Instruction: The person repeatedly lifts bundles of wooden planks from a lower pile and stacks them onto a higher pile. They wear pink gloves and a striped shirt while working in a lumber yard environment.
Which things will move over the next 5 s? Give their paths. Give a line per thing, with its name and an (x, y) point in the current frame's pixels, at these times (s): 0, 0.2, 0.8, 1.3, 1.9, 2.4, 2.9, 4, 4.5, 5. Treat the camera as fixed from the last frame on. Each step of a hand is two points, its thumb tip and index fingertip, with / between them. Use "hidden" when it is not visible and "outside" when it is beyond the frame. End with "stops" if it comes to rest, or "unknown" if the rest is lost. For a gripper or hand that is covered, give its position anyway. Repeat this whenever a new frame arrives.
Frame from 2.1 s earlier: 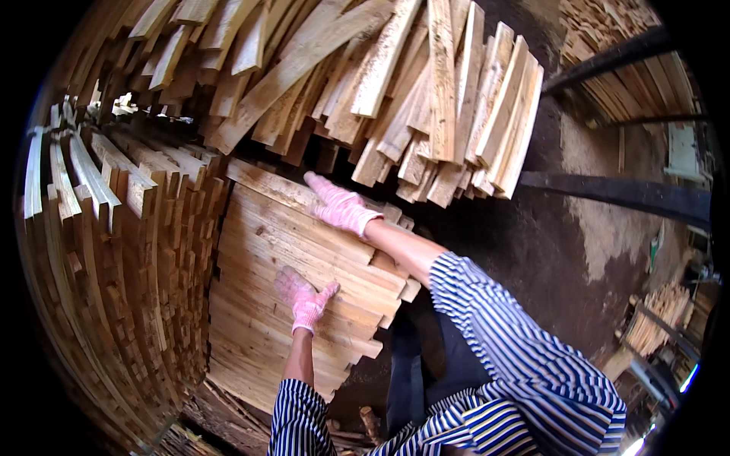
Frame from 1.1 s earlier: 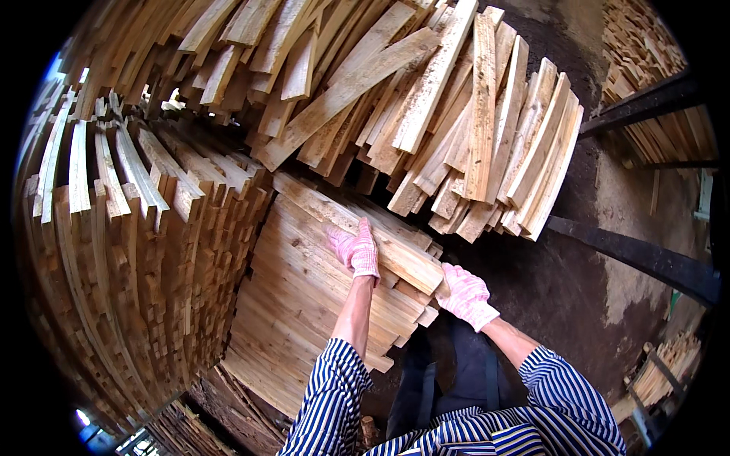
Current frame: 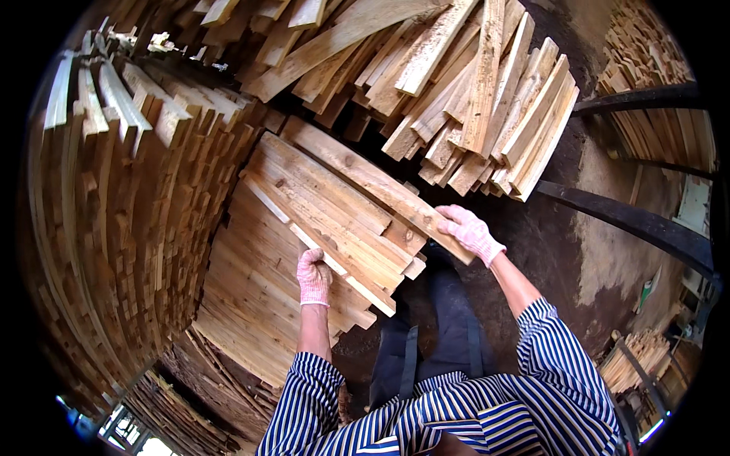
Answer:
tan wooden plank: (319, 243) (331, 235) (325, 213) (350, 172) (374, 179) (374, 179) (374, 179) hidden hidden hidden
knotted wooden plank: (376, 186) (365, 212) (301, 282) (299, 273) (293, 283) (294, 264) hidden hidden hidden hidden
pale wooden plank: (437, 43) (437, 43) (437, 43) (437, 43) (437, 43) (437, 43) (466, 28) (340, 238) (337, 241) (351, 244)
speckled wooden plank: (485, 74) (485, 74) (485, 74) (485, 74) (485, 74) (509, 60) (505, 62) (330, 155) (363, 177) (363, 177)
left hand: (316, 251)/(309, 231) (315, 247)/(295, 240) (313, 267)/(314, 262) (313, 266)/(312, 258) (297, 277)/(296, 276) (384, 148)/(344, 121) (432, 104)/(411, 62) (315, 215)/(329, 208) (298, 231)/(317, 219) (316, 251)/(298, 243)
right hand: (437, 230)/(436, 213) (420, 276)/(422, 256) (332, 247)/(322, 223) (372, 198)/(363, 177) (407, 145)/(423, 112) (485, 90)/(516, 81) (473, 88)/(507, 82) (373, 207)/(368, 175) (345, 273)/(345, 223) (350, 265)/(361, 220)

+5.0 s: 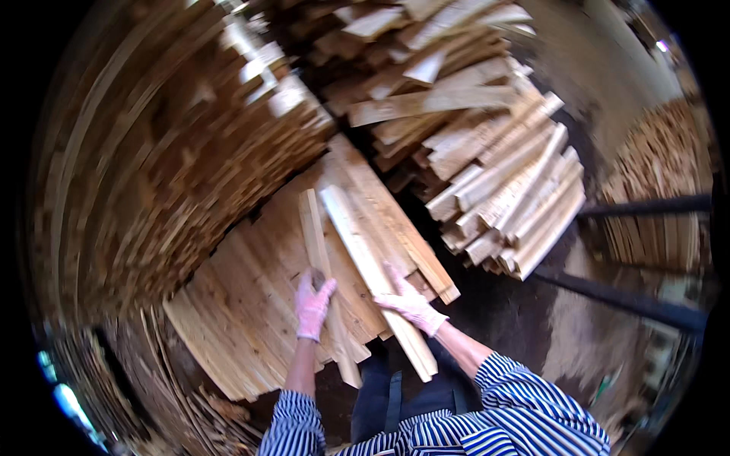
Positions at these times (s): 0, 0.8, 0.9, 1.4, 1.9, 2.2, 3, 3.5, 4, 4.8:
pale wooden plank: (376, 282) (402, 269) (398, 262) (386, 253) (238, 305) (224, 296) (200, 304) (199, 294) (208, 283) (202, 286)
light brown wooden plank: hidden (530, 176) (526, 175) (396, 230) (286, 263) (272, 269) (303, 236) (302, 228) (308, 211) (285, 216)
left hand: (335, 280)/(315, 270) (385, 279)/(394, 269) (383, 277)/(387, 268) (398, 269)/(398, 268) (294, 351)/(277, 308) (275, 337)/(260, 300) (213, 307)/(200, 291) (198, 305)/(194, 286) (200, 302)/(185, 286) (379, 187)/(371, 153)
right hand: (374, 299)/(385, 264) (512, 187)/(533, 190) (511, 185)/(531, 185) (441, 334)/(450, 288) (305, 339)/(293, 286) (294, 322)/(281, 277) (318, 236)/(296, 222) (314, 227)/(294, 213) (302, 219)/(286, 201) (478, 202)/(466, 191)

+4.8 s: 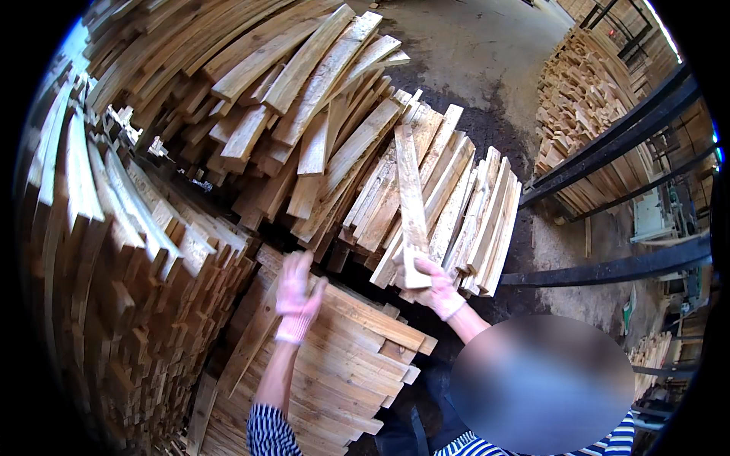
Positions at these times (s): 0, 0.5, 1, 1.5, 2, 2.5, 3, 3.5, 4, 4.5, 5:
pair of pale wooden planks: (411, 205) (441, 210) (446, 227) (472, 229) (473, 232) (500, 257) (494, 248) (484, 269) (326, 351) (268, 365) (292, 386)
pair of orange-tinted wooden planks: hidden hidden hidden (418, 174) (462, 226) (493, 255) (479, 237) (473, 261) (272, 365) (227, 391) (216, 417)
left hand: (324, 279)/(304, 251) (381, 237)/(346, 215) (410, 258)/(394, 234) (410, 250)/(394, 227) (421, 269)/(404, 251) (414, 262)/(403, 234) (481, 298)/(456, 289) (501, 297)/(487, 284) (324, 394)/(316, 375) (253, 420)/(278, 387) outside/(248, 434)
right hand: (420, 256)/(406, 248) (454, 282)/(455, 262) (485, 295)/(465, 279) (489, 294)/(480, 277) (500, 292)/(474, 279) (536, 315)/(499, 315) (501, 319)/(502, 285) (493, 370)/(504, 322) (402, 427)/(385, 366) (315, 419)/(294, 378) (348, 427)/(310, 393)

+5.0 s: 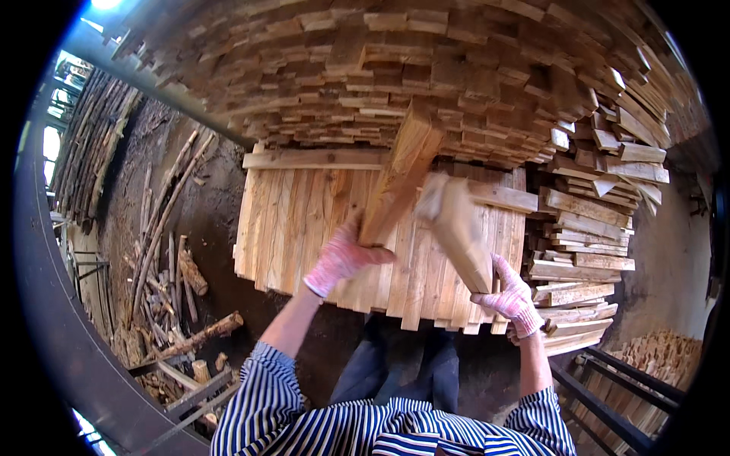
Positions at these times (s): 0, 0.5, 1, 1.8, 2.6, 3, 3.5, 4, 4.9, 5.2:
pair of pale wooden planks: (459, 237) (436, 300) stops
pair of orange-tinted wooden planks: (399, 177) (315, 261) (314, 263) hidden hidden hidden hidden hidden (298, 262) (298, 262)
thick bundle of wooden planks: hidden hidden hidden (574, 316) (575, 312) (581, 299) (575, 294) (554, 322) (550, 226) (480, 212)
left hand: (395, 251)/(378, 214) (316, 273)/(318, 249) (307, 273)/(315, 249) (529, 301)/(530, 282) (553, 336)/(547, 316) (550, 316)/(547, 290) (560, 308)/(539, 293) (550, 338)/(535, 330) (488, 290)/(493, 231) (456, 266)/(456, 212)
right hand: (472, 299)/(484, 255) (445, 308)/(436, 288) (435, 295)/(433, 288) (558, 315)/(569, 336) (560, 330)/(560, 328) (559, 306)/(558, 306) (569, 307)/(549, 299) (552, 334)/(535, 322) (465, 278)/(484, 253) (427, 263)/(451, 229)

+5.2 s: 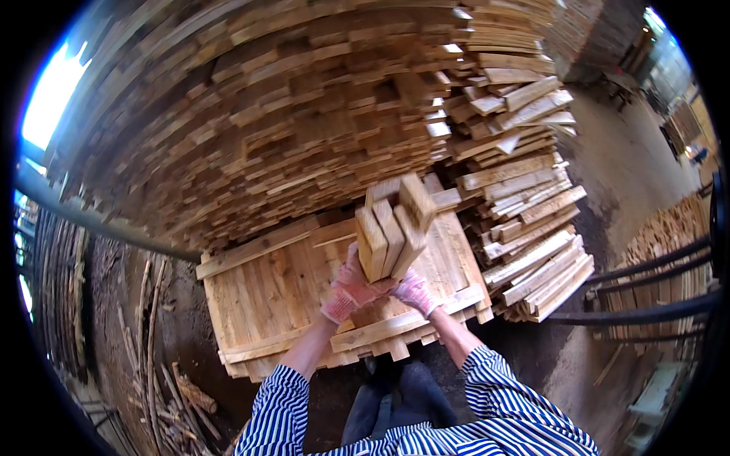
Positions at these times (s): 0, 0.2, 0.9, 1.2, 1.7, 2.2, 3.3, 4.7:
thick bundle of wooden planks: (391, 234) (327, 247) (254, 314) (248, 309) (238, 315) (250, 310) (236, 306) (219, 318)
left hand: (391, 288)/(368, 244) (343, 286)/(321, 261) (221, 313)/(229, 311) (242, 310)/(224, 312) (236, 326)/(218, 318) (247, 326)/(227, 324) (217, 312)/(206, 302) (204, 304)/(204, 302)
right hand: (370, 298)/(377, 261) (352, 315)/(360, 260) (296, 322)/(299, 293) (280, 320)/(279, 297) (246, 328)/(258, 302) (269, 324)/(273, 296) (297, 312)/(299, 286) (221, 322)/(234, 303)

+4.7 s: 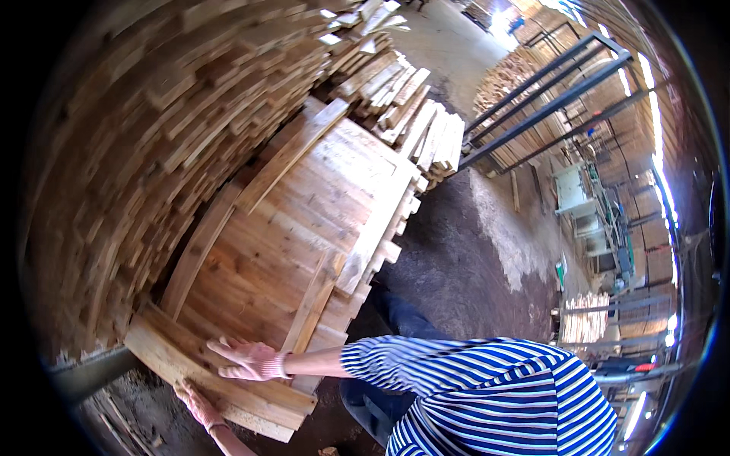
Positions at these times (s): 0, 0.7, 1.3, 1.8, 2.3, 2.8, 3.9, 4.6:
thick bundle of wooden planks: (217, 374) hidden hidden hidden (192, 381) stops
slim bundle of pale wooden planks: hidden (415, 138) (402, 129) (440, 130) (433, 141) (341, 222) (254, 384) (225, 369)
left hand: (183, 381)/(179, 382) (366, 163)/(358, 148) (377, 163)/(370, 169) (446, 150)/(434, 146) (428, 119)/(429, 131) (325, 216)/(324, 210) (204, 399)/(218, 378) (210, 388)/(204, 389)
right hand: (225, 373)/(213, 342) (409, 162)/(425, 169) (392, 149)/(403, 164) (441, 154)/(430, 157) (481, 192)/(459, 186) (380, 238)/(354, 205) (259, 394)/(242, 355) (244, 340)/(228, 331)

